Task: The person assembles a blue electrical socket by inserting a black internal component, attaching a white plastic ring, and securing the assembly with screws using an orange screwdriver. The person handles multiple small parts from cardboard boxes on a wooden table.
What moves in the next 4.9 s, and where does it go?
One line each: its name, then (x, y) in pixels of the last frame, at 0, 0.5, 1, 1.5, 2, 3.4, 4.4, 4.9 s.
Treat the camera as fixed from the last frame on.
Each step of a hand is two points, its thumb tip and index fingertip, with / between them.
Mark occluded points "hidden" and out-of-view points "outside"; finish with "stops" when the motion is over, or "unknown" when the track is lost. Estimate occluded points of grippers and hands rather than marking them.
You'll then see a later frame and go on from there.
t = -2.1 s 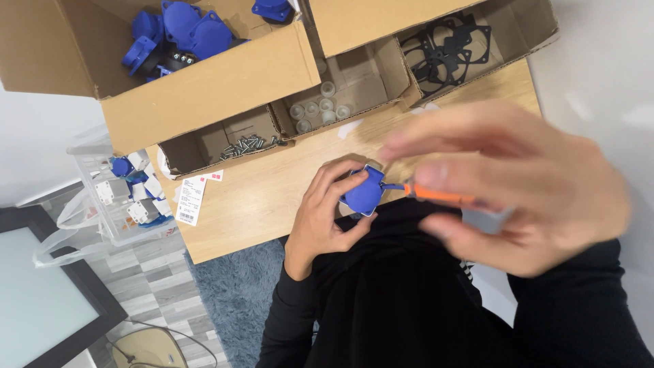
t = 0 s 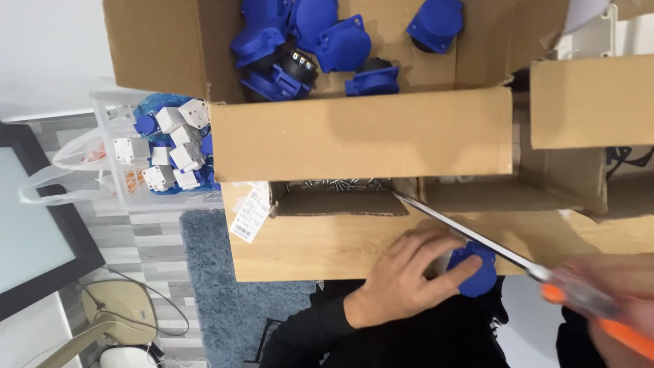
orange-handled screwdriver: hidden (445, 221) (600, 294) (650, 364) outside outside (621, 363) outside
blue socket with white base: (471, 269) (457, 262) (460, 262) (460, 262) (460, 262) (459, 266) (458, 274) (459, 273)
small metal screw: hidden hidden (403, 207) (451, 331) (467, 339) (516, 337) (523, 345) (541, 367)
left hand: (469, 264)/(477, 254) (453, 258)/(465, 248) (440, 320)/(424, 277) (449, 331)/(452, 316) (457, 330)/(464, 329) (458, 307)/(496, 288) (464, 311)/(482, 272) (467, 310)/(483, 267)

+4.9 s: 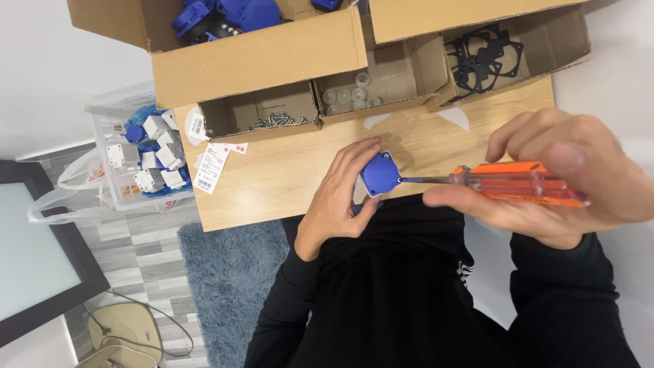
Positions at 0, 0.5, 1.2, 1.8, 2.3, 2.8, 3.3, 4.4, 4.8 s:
orange-handled screwdriver: (468, 179) (465, 183) (464, 183) (458, 177) stops
right hand: (438, 206)/(540, 192) (555, 172)/(480, 174) (490, 179)/(538, 197) (480, 197)/(501, 147) (434, 204)/(501, 167) (519, 179)/(474, 172) (460, 203)/(514, 157) (498, 191)/(479, 168) (483, 205)/(489, 160)

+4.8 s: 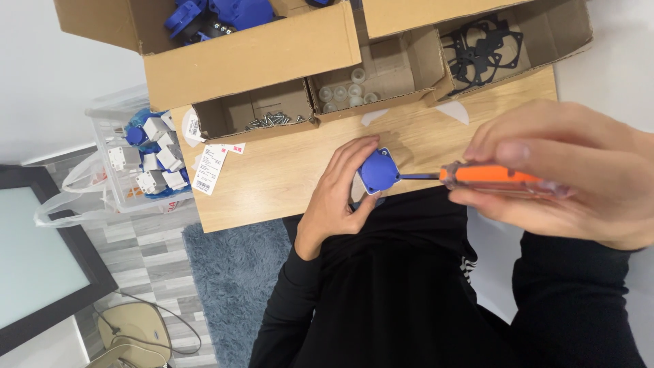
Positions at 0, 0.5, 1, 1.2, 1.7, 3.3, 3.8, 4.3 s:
orange-handled screwdriver: (453, 176) (450, 180) (445, 184) (442, 186) (442, 189) (451, 168) (569, 143) (400, 142)
blue socket with white base: (378, 171) (378, 171) (378, 170) (378, 171) (376, 172) (382, 169) (380, 158) (360, 164)
small metal screw: (398, 177) (398, 177) (397, 176) (398, 177) (396, 178) (405, 162) hidden hidden
left hand: (381, 190)/(378, 144) (381, 189)/(378, 144) (382, 189)/(379, 144) (381, 190)/(378, 143) (382, 191)/(378, 145) (398, 191)/(373, 149) (405, 190)/(378, 143) (386, 191)/(367, 150)
right hand: (481, 200)/(485, 155) (440, 194)/(495, 153) (478, 190)/(469, 180) (423, 195)/(475, 176) (491, 203)/(483, 188) (438, 182)/(524, 153) (604, 164)/(596, 163) (452, 162)/(440, 120)

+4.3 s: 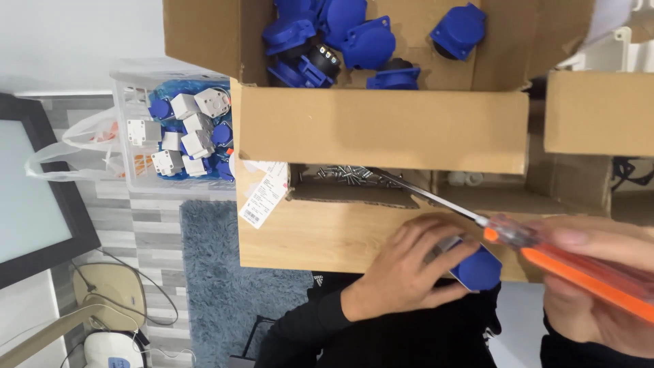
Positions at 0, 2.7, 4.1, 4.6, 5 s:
orange-handled screwdriver: (501, 231) outside (582, 281) (577, 278) (571, 276)
blue socket with white base: (474, 268) (490, 275) stops
small metal screw: hidden (483, 334) (429, 254) (431, 269) (430, 270)
left hand: (479, 288)/(474, 242) outside (432, 274)/(442, 275) (431, 282)/(433, 281) (431, 284)/(433, 283)
right hand: (564, 279)/(566, 230) outside (649, 300)/outside (643, 298)/outside (633, 294)/outside

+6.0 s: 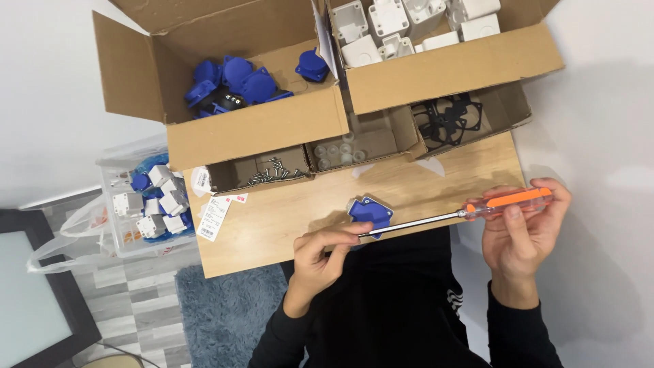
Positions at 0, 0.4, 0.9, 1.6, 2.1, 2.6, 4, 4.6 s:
orange-handled screwdriver: (470, 212) (488, 212) (482, 199) (501, 213) (474, 215) (452, 209) (447, 205) (452, 207)
small metal screw: (360, 235) (378, 235) (369, 230) (396, 232) (398, 227) (401, 225) (408, 225) (411, 228)
left hand: (353, 238)/(357, 241) (373, 235)/(378, 240) (354, 227)/(365, 239) (356, 242)/(380, 223) (390, 239)/(383, 210) (396, 244)/(383, 204) stops
right hand: (510, 205)/(534, 186) (530, 207)/(556, 188) (521, 194)/(557, 166) (561, 206)/(574, 181) (515, 217)/(594, 187) (480, 209)/(528, 169) (466, 217)/(474, 163) (478, 207)/(485, 160)

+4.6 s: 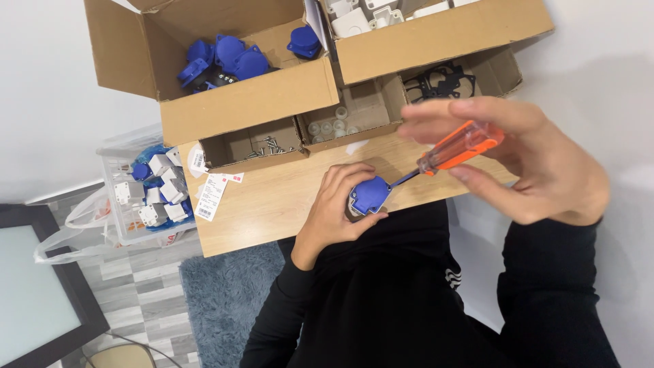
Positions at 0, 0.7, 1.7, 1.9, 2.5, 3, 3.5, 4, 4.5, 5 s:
orange-handled screwdriver: (429, 165) (430, 167) (425, 181) (417, 185) (426, 169) (426, 204) (425, 186) (416, 197) (446, 183) (427, 101)
blue socket with white base: (369, 195) (371, 198) (369, 201) (370, 201) (372, 208) (374, 217) (377, 224) (380, 226) (378, 234) (366, 229)
small metal screw: (390, 187) (397, 194) (400, 216) (400, 221) (404, 238) (421, 290) (413, 279) (420, 279) (395, 229) (375, 211)
left hand: (388, 217)/(376, 176) (388, 218)/(375, 176) (388, 220)/(375, 177) (388, 220)/(375, 178) (393, 223)/(385, 183) (395, 224)/(384, 188) (394, 225)/(383, 191) (394, 224)/(382, 190) (393, 225)/(384, 193) (409, 232)/(389, 200)
right hand: (457, 167)/(455, 110) (402, 178)/(448, 121) (384, 198)/(422, 146) (397, 190)/(417, 154) (384, 173)/(416, 136) (444, 195)/(425, 148) (383, 173)/(414, 149) (390, 181)/(411, 130) (419, 139)/(459, 132) (454, 55)/(459, 60)

